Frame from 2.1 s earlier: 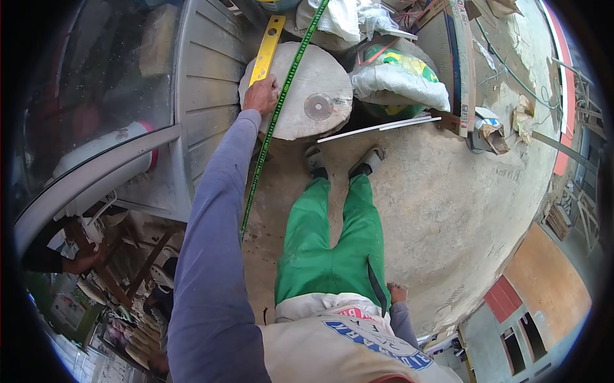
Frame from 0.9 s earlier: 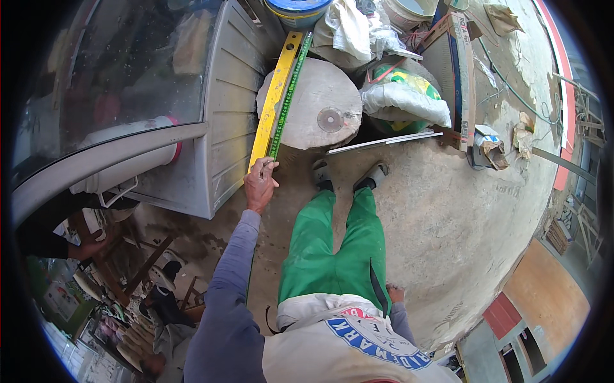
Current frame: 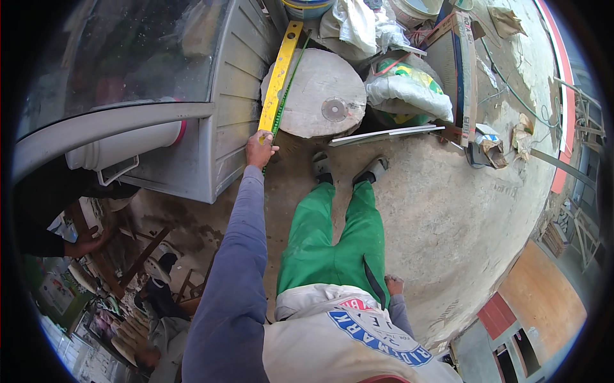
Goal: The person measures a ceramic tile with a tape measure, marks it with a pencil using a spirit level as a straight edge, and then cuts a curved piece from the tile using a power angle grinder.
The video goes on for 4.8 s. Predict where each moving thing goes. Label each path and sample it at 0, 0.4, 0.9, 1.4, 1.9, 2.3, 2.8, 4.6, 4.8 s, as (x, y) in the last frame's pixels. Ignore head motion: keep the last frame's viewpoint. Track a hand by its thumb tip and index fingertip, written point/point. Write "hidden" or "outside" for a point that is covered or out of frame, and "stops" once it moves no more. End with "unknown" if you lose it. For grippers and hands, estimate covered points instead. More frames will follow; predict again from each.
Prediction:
yellow spirit level: (273, 94) (273, 106) (305, 134) (471, 212) (513, 202) (541, 178) (550, 134) hidden hidden
green measuring tape strip: (272, 137) (274, 145) (309, 200) (447, 241) (496, 221) (532, 194) (547, 151) hidden hidden
left hand: (272, 135)/(273, 135) (271, 146)/(271, 148) (299, 215)/(299, 216) (443, 244)/(441, 244) (498, 220)/(495, 220) (533, 192)/(532, 192) (548, 150)/(547, 151) unknown
right hand: (386, 274)/(383, 278) (381, 277)/(380, 279) (379, 267)/(377, 270) (401, 291)/(398, 287) (468, 272)/(463, 269) (473, 266)/(469, 266) (533, 220)/(530, 220) unknown

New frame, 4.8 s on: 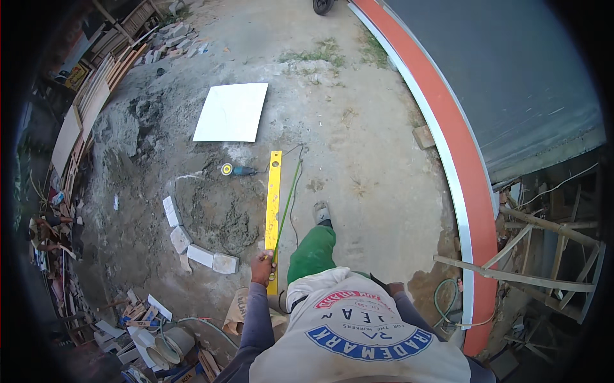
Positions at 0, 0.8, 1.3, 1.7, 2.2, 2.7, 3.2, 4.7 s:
yellow spirit level: (272, 222) (261, 124) (254, 117) (262, 116) (248, 124) (236, 115) (251, 98) (238, 86)
green measuring tape strip: (275, 254) (278, 149) (274, 137) (282, 135) (266, 137) (252, 124) (273, 94) (259, 70)
left hand: (273, 253)/(274, 254) (275, 150)/(277, 152) (273, 139)/(275, 142) (282, 137)/(283, 139) (263, 135)/(265, 136) (249, 123)/(251, 124) (273, 94)/(275, 94) (258, 71)/(260, 71)
right hand: (386, 293)/(388, 289) (395, 127)/(396, 121) (378, 115)/(378, 118) (378, 124)/(378, 126) (329, 88)/(333, 91) (300, 62)/(304, 63) (284, 44)/(285, 44) (249, 66)/(252, 65)

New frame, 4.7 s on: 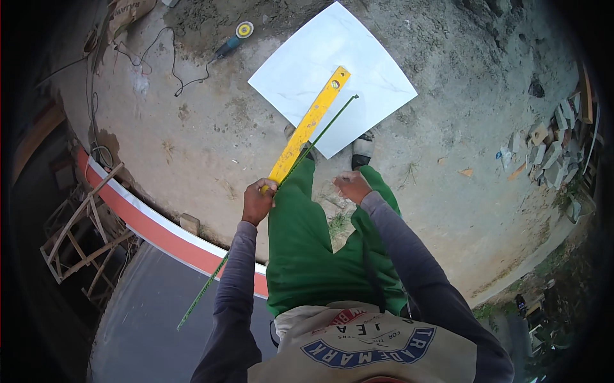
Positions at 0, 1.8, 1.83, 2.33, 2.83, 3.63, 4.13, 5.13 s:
yellow spirit level: (304, 132) (312, 92) (314, 94) (320, 98) stops
green measuring tape strip: (278, 188) (298, 123) (296, 121) (280, 103) (273, 95) (275, 94) (274, 86) (255, 78)
small metal marking tool: hidden hidden hidden hidden (265, 96) (287, 69) hidden hidden
left hand: (275, 185)/(276, 187) (297, 123)/(298, 122) (294, 122)/(295, 121) (260, 106)/(263, 107) (266, 97)/(267, 94) (267, 96)/(263, 95) (260, 100)/(259, 104) (251, 84)/(249, 85)
right hand: (334, 179)/(337, 184) (308, 85)/(306, 80) (308, 88)/(307, 82) (301, 78)/(303, 78) (291, 71)/(291, 68) (287, 68)/(290, 69) (311, 59)/(308, 55) (294, 50)/(291, 48)

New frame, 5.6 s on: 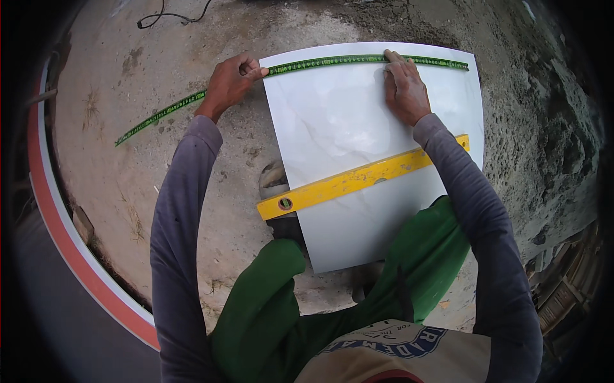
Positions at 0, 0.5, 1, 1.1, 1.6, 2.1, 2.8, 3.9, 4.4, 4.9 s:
green measuring tape strip: (288, 67) (282, 69) (282, 68) (283, 68) (279, 68) (271, 71) stops
small metal marking tool: hidden hidden hidden hidden hidden hidden hidden hidden (462, 74) (454, 58)
left hand: (263, 72)/(255, 74) (240, 77)/(235, 80) (232, 78)/(228, 83) (232, 78)/(228, 83) (258, 72)/(253, 72) (255, 71)/(254, 72) (258, 72)/(257, 75) (249, 75)/(246, 80) stops
right hand: (389, 74)/(387, 65) (389, 71)/(387, 64) (389, 71)/(388, 64) (389, 71)/(388, 64) (379, 71)/(377, 60) (365, 72)/(364, 64) (364, 72)/(362, 63) (446, 54)/(445, 55) (467, 76)/(461, 72) (456, 58)/(456, 62)

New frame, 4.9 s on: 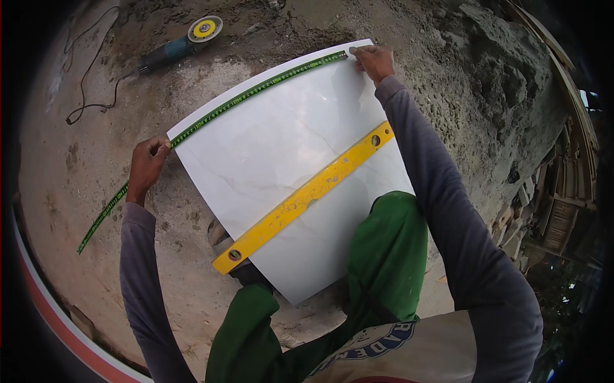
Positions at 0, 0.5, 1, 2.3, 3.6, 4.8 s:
yellow spirit level: (306, 195) (306, 195) (306, 195) (306, 195) (306, 195) (297, 181)
green measuring tape strip: (181, 137) (183, 135) (187, 134) (189, 132) (189, 133) (140, 129)
small metal marking tool: (352, 51) hidden hidden hidden hidden (342, 145)
left hand: (167, 144)/(167, 148) (168, 142)/(169, 143) (170, 143)/(171, 144) (171, 142)/(171, 144) (170, 145)/(171, 145) (119, 168)/(118, 180)
right hand: (353, 51)/(355, 55) (349, 50)/(351, 53) (351, 49)/(352, 53) (357, 51)/(360, 54) (356, 50)/(360, 55) (347, 155)/(348, 151)

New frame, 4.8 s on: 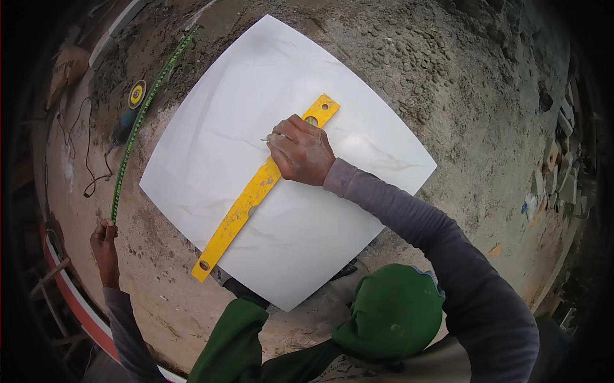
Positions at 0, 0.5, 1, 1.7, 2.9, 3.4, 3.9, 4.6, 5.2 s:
yellow spirit level: (259, 188) (251, 186) (227, 181) stops
green measuring tape strip: (118, 191) (166, 267) (247, 297) (285, 294) (285, 293) (283, 294) (282, 295) (285, 294) (287, 289)
small metal marking tool: (266, 140) (266, 160) (302, 86) (446, 167) (410, 176) (408, 176) (408, 179) (416, 170) hidden
left hand: (112, 222)/(115, 230) (169, 298)/(175, 303) (241, 304)/(244, 304) (274, 302)/(275, 299) (270, 301)/(271, 304) (270, 302)/(271, 305) (270, 302)/(270, 305) (274, 301)/(274, 300) (276, 299)/(276, 298)
right hand: (277, 147)/(274, 143) (280, 173)/(272, 166) (320, 86)/(319, 78) (449, 160)/(446, 159) (412, 178)/(411, 176) (408, 179)/(408, 177) (408, 181)/(408, 181) (415, 171)/(416, 166) (416, 164)/(416, 159)

